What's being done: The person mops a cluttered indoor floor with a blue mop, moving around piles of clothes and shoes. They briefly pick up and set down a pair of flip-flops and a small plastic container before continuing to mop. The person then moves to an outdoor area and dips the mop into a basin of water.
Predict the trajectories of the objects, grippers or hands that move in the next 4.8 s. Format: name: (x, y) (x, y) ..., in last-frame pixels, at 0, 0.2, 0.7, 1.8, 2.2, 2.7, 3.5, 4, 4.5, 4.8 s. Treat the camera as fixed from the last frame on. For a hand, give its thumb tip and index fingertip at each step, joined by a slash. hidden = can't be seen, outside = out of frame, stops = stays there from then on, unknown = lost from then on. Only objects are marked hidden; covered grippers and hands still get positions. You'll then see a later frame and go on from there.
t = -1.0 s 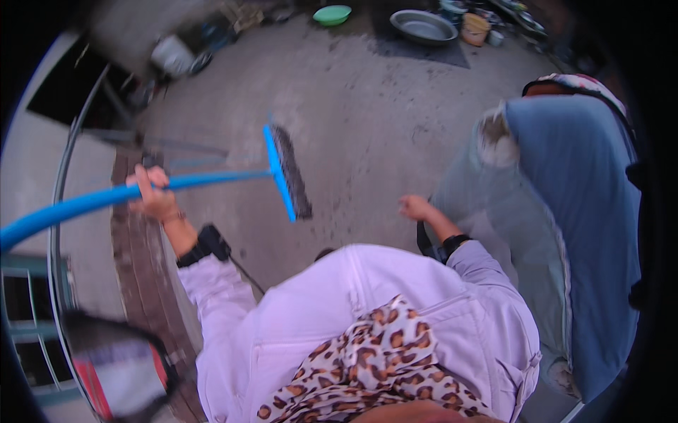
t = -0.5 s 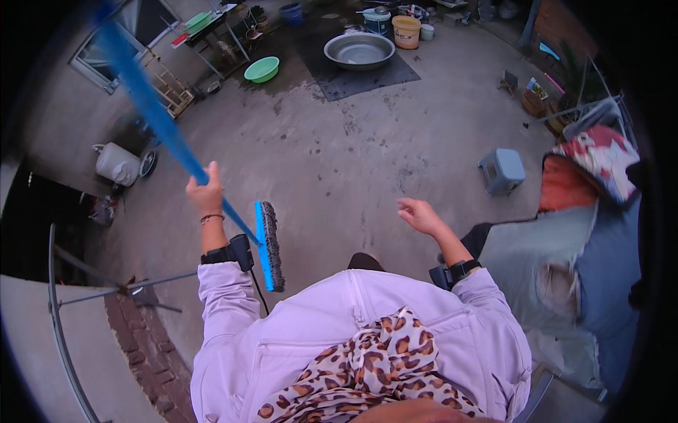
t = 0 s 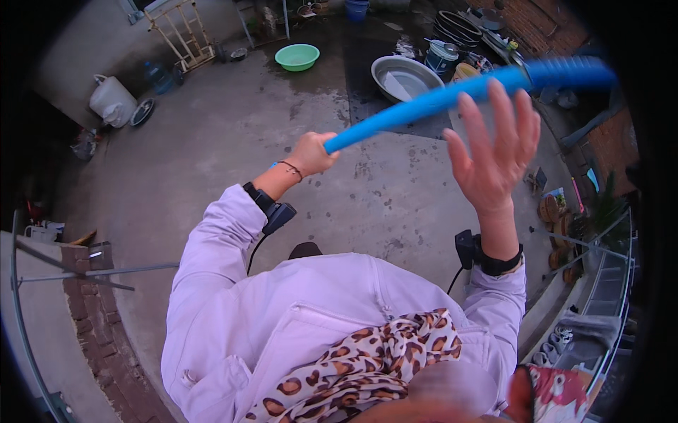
blue flat mop: (360, 131) (405, 116) (442, 92) (466, 73) (467, 74) (453, 95) (429, 109) (423, 109) (406, 71) (397, 58)
left hand: (338, 149)/(336, 146) (381, 134)/(383, 130) (449, 107)/(450, 104) (477, 79)/(477, 78) (477, 87)/(478, 85) (449, 112)/(450, 112) (425, 113)/(427, 116) (422, 109)/(423, 111) (404, 69)/(405, 72) (393, 56)/(393, 60)
right hand: (453, 130)/(472, 106) (456, 89)/(475, 91) (526, 115)/(536, 123) (543, 121)/(547, 117) (537, 117)/(544, 117) (510, 114)/(516, 113) (468, 179)/(473, 182) (443, 206)/(446, 209) (424, 153)/(427, 154) (415, 125)/(417, 126)

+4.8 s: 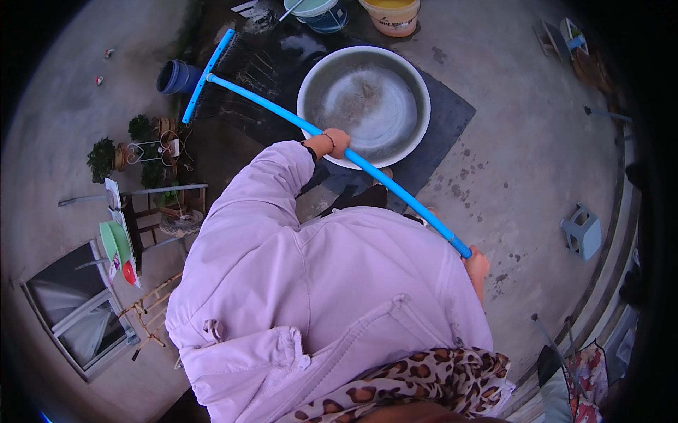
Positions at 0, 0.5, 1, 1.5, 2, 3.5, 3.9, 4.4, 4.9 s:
blue flat mop: (344, 151) (339, 153) (348, 161) (388, 187) (421, 213) (352, 161) (343, 152) (350, 156) (399, 190)
left hand: (336, 153)/(340, 151) (327, 151)/(332, 150) (338, 161)/(340, 159) (390, 198)/(392, 196) (408, 209)/(410, 204) (344, 163)/(345, 160) (327, 146)/(328, 144) (336, 153)/(336, 151) (395, 194)/(395, 191)
right hand: (466, 256)/(469, 254) (455, 256)/(459, 255) (456, 269)/(459, 267) (480, 316)/(483, 316) (479, 340)/(483, 340) (451, 272)/(455, 270) (448, 252)/(452, 250) (452, 260)/(456, 258) (484, 310)/(487, 309)

